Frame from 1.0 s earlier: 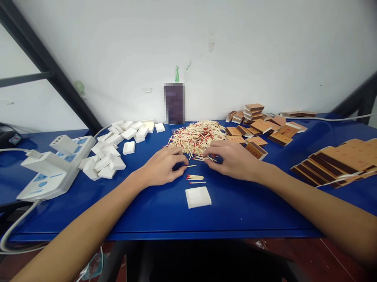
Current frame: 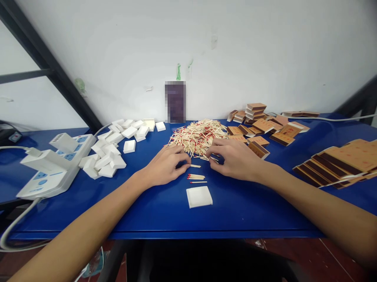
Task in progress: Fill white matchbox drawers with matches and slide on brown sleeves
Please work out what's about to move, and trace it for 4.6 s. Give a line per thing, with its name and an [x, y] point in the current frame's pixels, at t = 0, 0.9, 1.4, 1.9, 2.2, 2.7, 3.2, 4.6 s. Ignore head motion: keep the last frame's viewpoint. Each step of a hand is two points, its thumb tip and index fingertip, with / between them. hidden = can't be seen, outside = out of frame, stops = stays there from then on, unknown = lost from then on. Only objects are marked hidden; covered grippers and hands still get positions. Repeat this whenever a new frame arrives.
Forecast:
left hand: [189, 165]/[189, 167] [189, 167]/[193, 161] [189, 169]/[196, 161] [188, 171]/[193, 163] [185, 171]/[191, 164] [186, 171]/[191, 168] [181, 166]/[187, 163] [187, 163]/[193, 159]
right hand: [211, 160]/[208, 160] [202, 159]/[202, 163] [210, 160]/[213, 163] [214, 167]/[209, 168] [215, 166]/[211, 169] [207, 159]/[208, 163] [198, 165]/[195, 167] [204, 158]/[201, 156]

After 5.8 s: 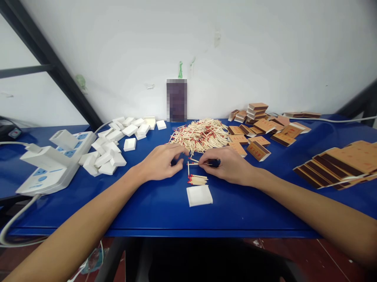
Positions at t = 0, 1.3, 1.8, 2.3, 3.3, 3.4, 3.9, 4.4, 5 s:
red-tipped match: [188, 168] [187, 168] [186, 160] hidden hidden hidden hidden hidden hidden
red-tipped match: [195, 161] [197, 161] [199, 163] [197, 163] [196, 163] [198, 163] [200, 167] [200, 171] [198, 168]
red-tipped match: hidden hidden hidden hidden hidden hidden [219, 160] [215, 161] [207, 164]
left hand: [181, 160]/[187, 157] [181, 168]/[183, 170] [184, 161]/[185, 163] [180, 153]/[190, 155] [189, 166]/[189, 160] [190, 166]/[190, 160] [196, 168]/[193, 168] [195, 172]/[193, 172] [194, 169]/[191, 169]
right hand: [202, 164]/[199, 167] [207, 161]/[205, 165] [207, 163]/[204, 165] [204, 164]/[200, 167] [203, 161]/[200, 164] [205, 157]/[203, 159] [222, 157]/[217, 156] [223, 161]/[224, 163] [213, 166]/[216, 169]

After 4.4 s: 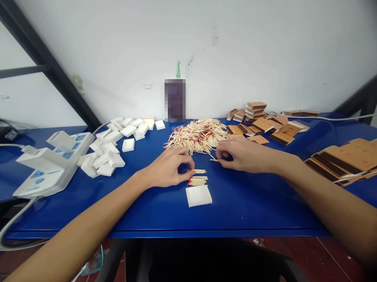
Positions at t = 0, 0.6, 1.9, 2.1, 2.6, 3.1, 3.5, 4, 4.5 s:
red-tipped match: [214, 161] [206, 163] [203, 162] [203, 162] [203, 162] [203, 162] [203, 162] hidden hidden
left hand: [195, 172]/[192, 172] [193, 169]/[190, 169] [192, 164]/[191, 164] [188, 160]/[192, 161] [189, 163]/[198, 159] [188, 160]/[185, 161] [184, 157]/[181, 161] [180, 150]/[189, 152] [189, 158]/[192, 158]
right hand: [222, 161]/[224, 162] [212, 166]/[215, 168] [215, 154]/[214, 157] [213, 157]/[215, 159] [212, 158]/[213, 160] [209, 160]/[211, 162] [208, 155]/[206, 156] [205, 163]/[209, 162] [201, 159]/[204, 163]

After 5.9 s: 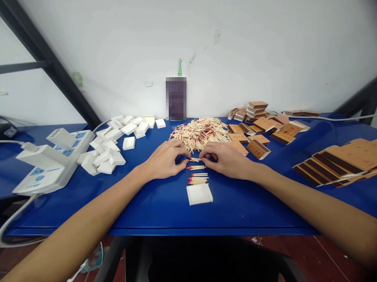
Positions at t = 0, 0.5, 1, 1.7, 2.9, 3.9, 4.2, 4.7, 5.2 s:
left hand: [188, 160]/[190, 159] [185, 157]/[184, 160] [192, 155]/[193, 157] [183, 148]/[179, 157] [183, 152]/[176, 161] [189, 172]/[195, 173] [187, 159]/[193, 156] [187, 159]/[191, 156] [186, 157]/[196, 161]
right hand: [204, 159]/[202, 162] [203, 158]/[204, 161] [211, 149]/[213, 152] [212, 153]/[214, 157] [203, 160]/[198, 161] [200, 159]/[208, 168] [211, 153]/[201, 155] [210, 157]/[200, 161] [210, 156]/[206, 159]

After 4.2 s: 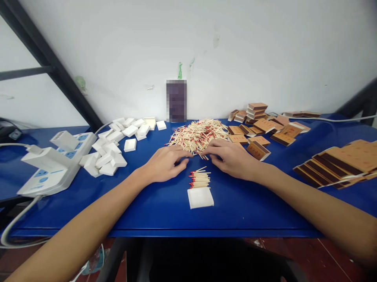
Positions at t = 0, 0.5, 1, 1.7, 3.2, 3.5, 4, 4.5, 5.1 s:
left hand: [187, 161]/[193, 158] [188, 160]/[191, 158] [187, 159]/[197, 163] [188, 160]/[192, 162] [187, 154]/[188, 155] [193, 157]/[193, 158] [188, 162]/[186, 163] [183, 151]/[190, 153] [187, 158]/[200, 159]
right hand: [212, 155]/[201, 156] [211, 159]/[200, 162] [211, 158]/[206, 160] [206, 156]/[202, 158] [203, 156]/[197, 152] [200, 152]/[201, 154] [199, 156]/[194, 154] [203, 160]/[201, 161] [202, 159]/[202, 159]

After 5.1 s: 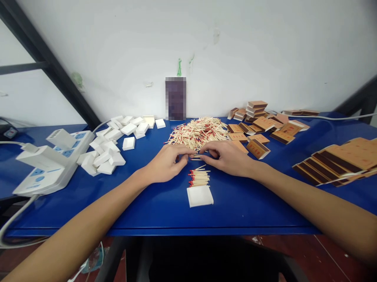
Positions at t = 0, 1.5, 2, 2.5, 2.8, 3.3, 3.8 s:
left hand: [186, 156]/[200, 157] [193, 159]/[188, 159] [185, 151]/[184, 151] [188, 157]/[189, 159] [191, 158]/[189, 157] [181, 155]/[187, 158] [185, 160]/[187, 163]
right hand: [201, 157]/[202, 157] [195, 158]/[195, 161] [202, 161]/[202, 165] [206, 152]/[206, 155] [200, 158]/[202, 162] [198, 158]/[196, 159] [199, 158]/[202, 160]

